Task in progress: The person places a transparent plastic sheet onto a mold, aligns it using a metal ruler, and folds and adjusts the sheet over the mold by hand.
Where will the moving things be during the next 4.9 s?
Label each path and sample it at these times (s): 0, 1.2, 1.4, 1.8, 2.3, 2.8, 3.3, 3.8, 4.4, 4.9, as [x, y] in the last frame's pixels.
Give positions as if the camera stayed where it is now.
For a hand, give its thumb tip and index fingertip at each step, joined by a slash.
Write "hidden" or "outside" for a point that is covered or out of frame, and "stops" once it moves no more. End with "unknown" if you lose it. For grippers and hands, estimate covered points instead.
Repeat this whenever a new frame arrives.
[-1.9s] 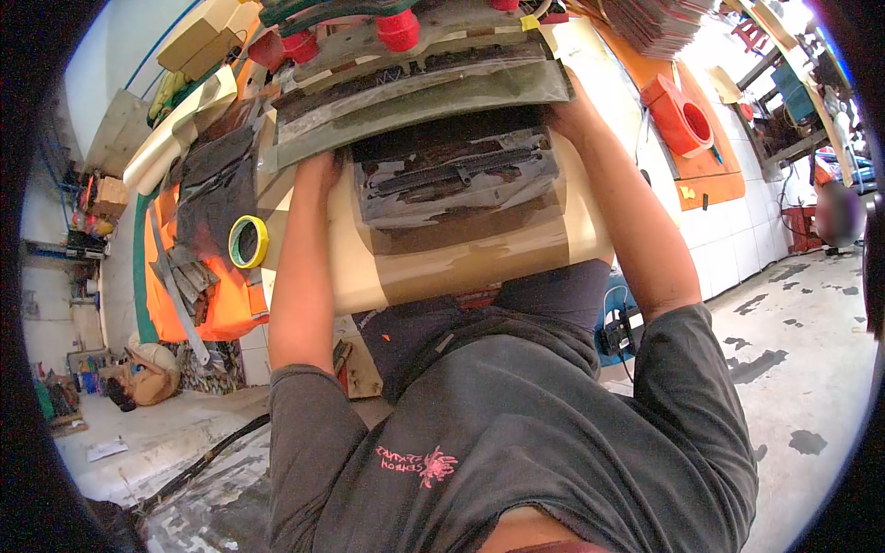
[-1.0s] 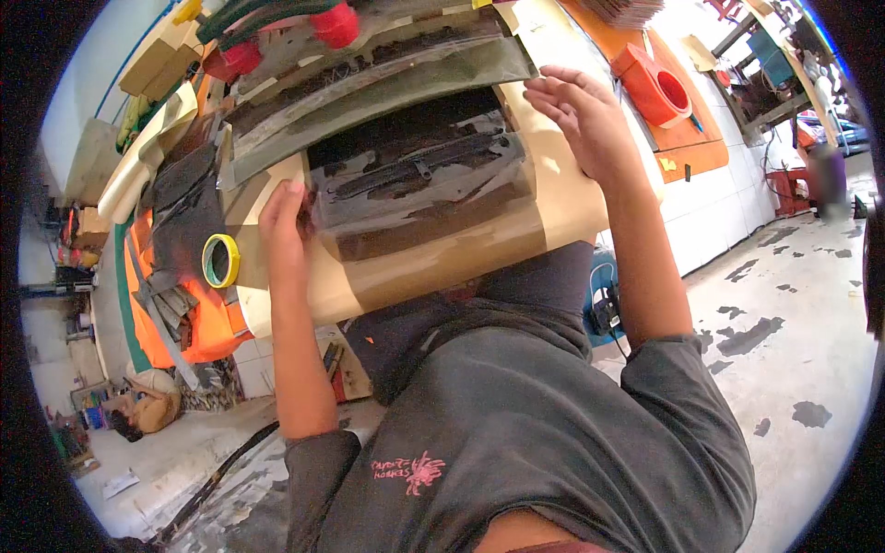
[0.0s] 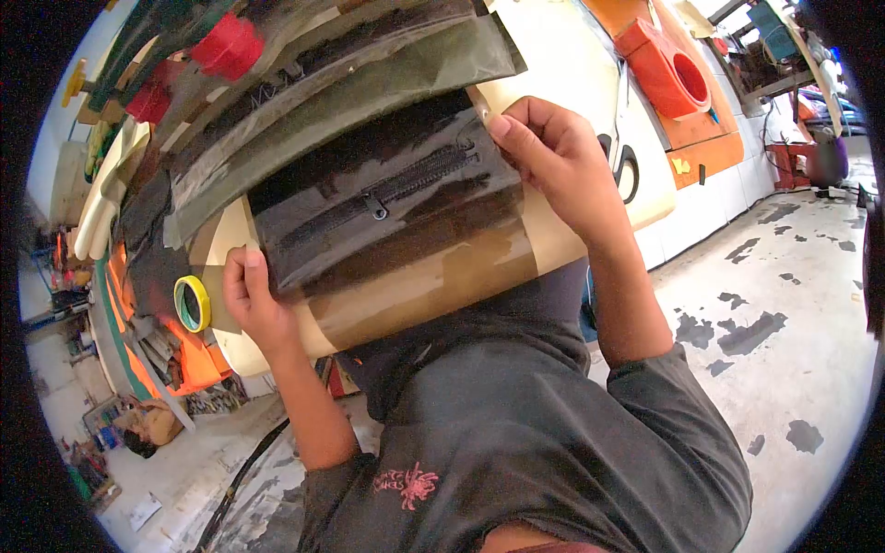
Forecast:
long metal ruler: [145, 371] [145, 371] [145, 371] [145, 371] [146, 368] [152, 397] [254, 376] [316, 282] [349, 187] [362, 184]
left hand: [251, 247]/[262, 269] [253, 247]/[265, 267] [253, 246]/[265, 266] [231, 265]/[243, 274] [145, 391]/[153, 405] [144, 409]/[154, 404] [275, 393]/[259, 371] [195, 352]/[210, 327] [207, 281]/[222, 284] [215, 273]/[229, 278]
right hand: [495, 122]/[500, 146] [498, 118]/[500, 145] [496, 117]/[502, 147] [504, 112]/[501, 141] [540, 129]/[533, 122] [606, 157]/[607, 134] [389, 462]/[353, 364] [569, 209]/[543, 207] [600, 81]/[592, 82] [600, 96]/[595, 92]

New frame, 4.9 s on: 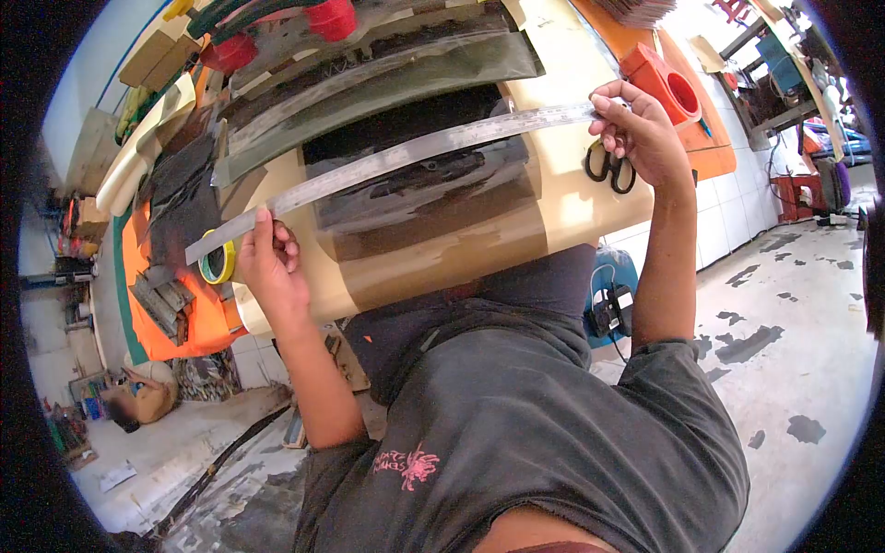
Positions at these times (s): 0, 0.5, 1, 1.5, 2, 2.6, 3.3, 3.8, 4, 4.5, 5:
long metal ruler: [405, 153] [406, 153] [419, 149] [411, 150] [421, 146] [424, 147] [386, 162] [386, 162] [389, 162] [414, 152] [415, 152]
left hand: [258, 213]/[269, 222] [260, 211]/[270, 220] [265, 212]/[272, 219] [266, 209]/[274, 222] [268, 212]/[273, 221] [267, 211]/[274, 218] [270, 215]/[279, 222] [272, 218]/[281, 226] [272, 220]/[280, 227] [292, 209]/[302, 220] [303, 210]/[307, 214]
right hand: [601, 97]/[597, 97] [601, 104]/[591, 119] [537, 121]/[543, 146] [531, 124]/[535, 142] [537, 119]/[537, 139] [537, 123]/[540, 148] [531, 124]/[531, 134] [527, 120]/[529, 132] [529, 123]/[531, 133] [531, 124]/[538, 149] [536, 134]/[531, 146]

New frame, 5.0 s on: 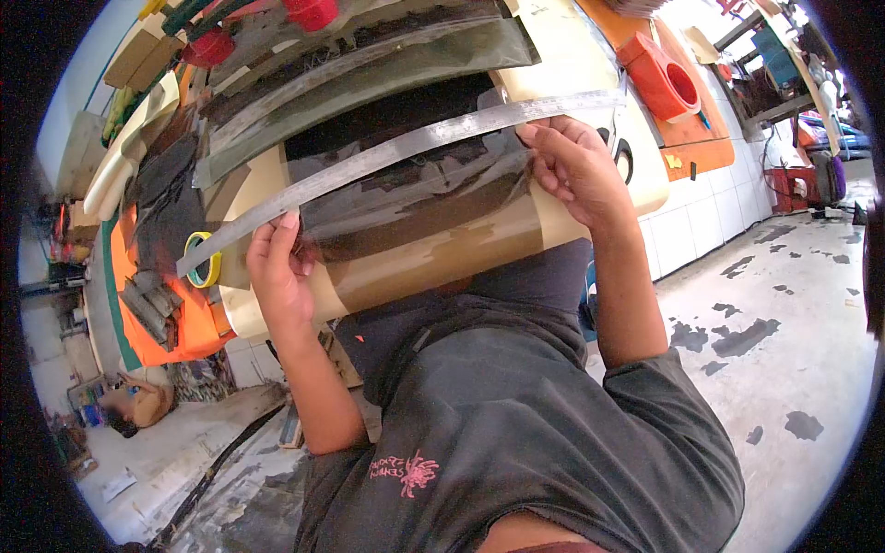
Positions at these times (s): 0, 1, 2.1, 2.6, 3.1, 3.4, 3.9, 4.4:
right hand: [531, 126]/[526, 138] [526, 131]/[520, 142] [527, 130]/[517, 140] [528, 131]/[519, 140] [527, 130]/[515, 140] [527, 129]/[517, 143] [527, 132]/[524, 137] [530, 131]/[536, 123]

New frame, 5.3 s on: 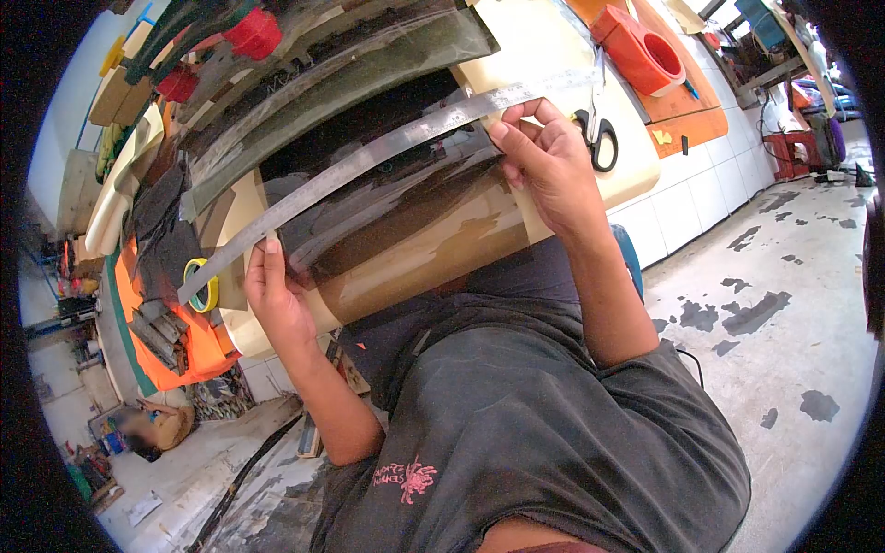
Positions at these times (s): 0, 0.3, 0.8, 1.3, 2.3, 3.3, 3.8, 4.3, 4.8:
long metal ruler: [376, 152] [377, 150] [374, 152] [372, 153] [354, 163] [326, 181] [334, 176] [362, 158] [366, 157]
transparent plastic sheet: [394, 203] [395, 202] [392, 202] [391, 201] [382, 209] [365, 217] [374, 213] [383, 202] [385, 202]
left hand: [268, 239]/[275, 228] [267, 239]/[274, 228] [267, 239]/[275, 227] [268, 239]/[275, 226] [266, 239]/[280, 238] [271, 241]/[284, 238] [269, 242]/[275, 247] [269, 242]/[264, 247] [270, 243]/[261, 235]
right hand: [497, 124]/[511, 124] [494, 127]/[515, 130] [497, 132]/[487, 111] [498, 129]/[489, 111] [500, 127]/[492, 112] [486, 127]/[481, 110] [495, 132]/[488, 119] stops

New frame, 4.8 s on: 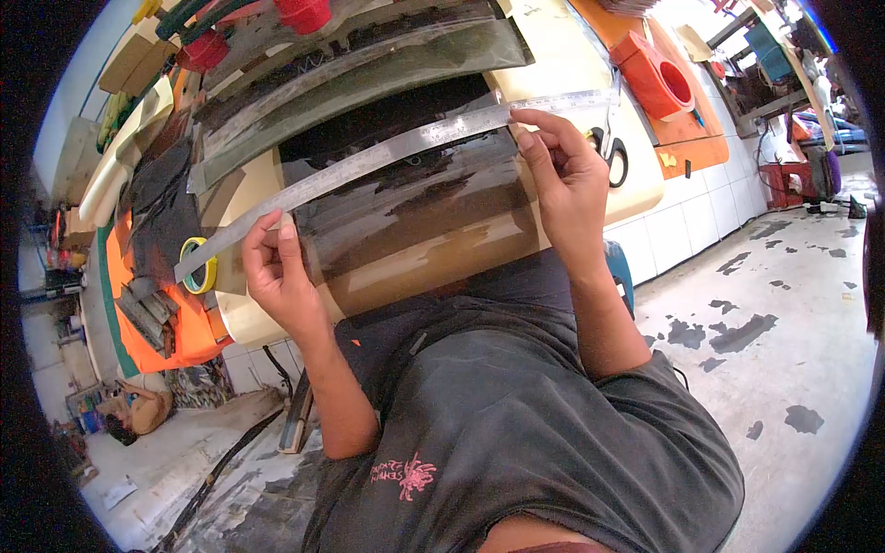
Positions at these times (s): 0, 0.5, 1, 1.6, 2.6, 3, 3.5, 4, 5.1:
right hand: [526, 139]/[521, 123] [523, 138]/[545, 127] [526, 135]/[543, 127] [536, 137]/[552, 132] [504, 84]/[518, 85] [504, 84]/[523, 87] [505, 84]/[515, 83] [509, 78]/[524, 79] [521, 130]/[515, 147]

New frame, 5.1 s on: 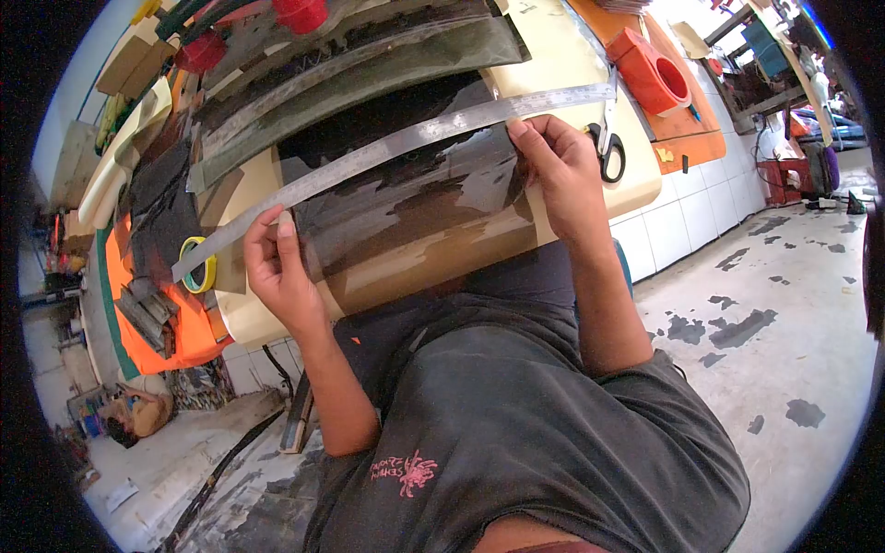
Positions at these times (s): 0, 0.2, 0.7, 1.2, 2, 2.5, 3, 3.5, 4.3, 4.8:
left hand: [283, 222]/[277, 208] [285, 222]/[277, 208] [291, 222]/[280, 211] [292, 224]/[281, 209] [293, 228]/[291, 232] stops
right hand: [517, 126]/[512, 143] [518, 124]/[510, 141] [519, 123]/[510, 140] [522, 123]/[506, 138] [521, 125]/[520, 129] [521, 126]/[524, 111] [520, 126]/[522, 117] [520, 126]/[523, 124] [518, 127]/[528, 128] [518, 130]/[518, 119]

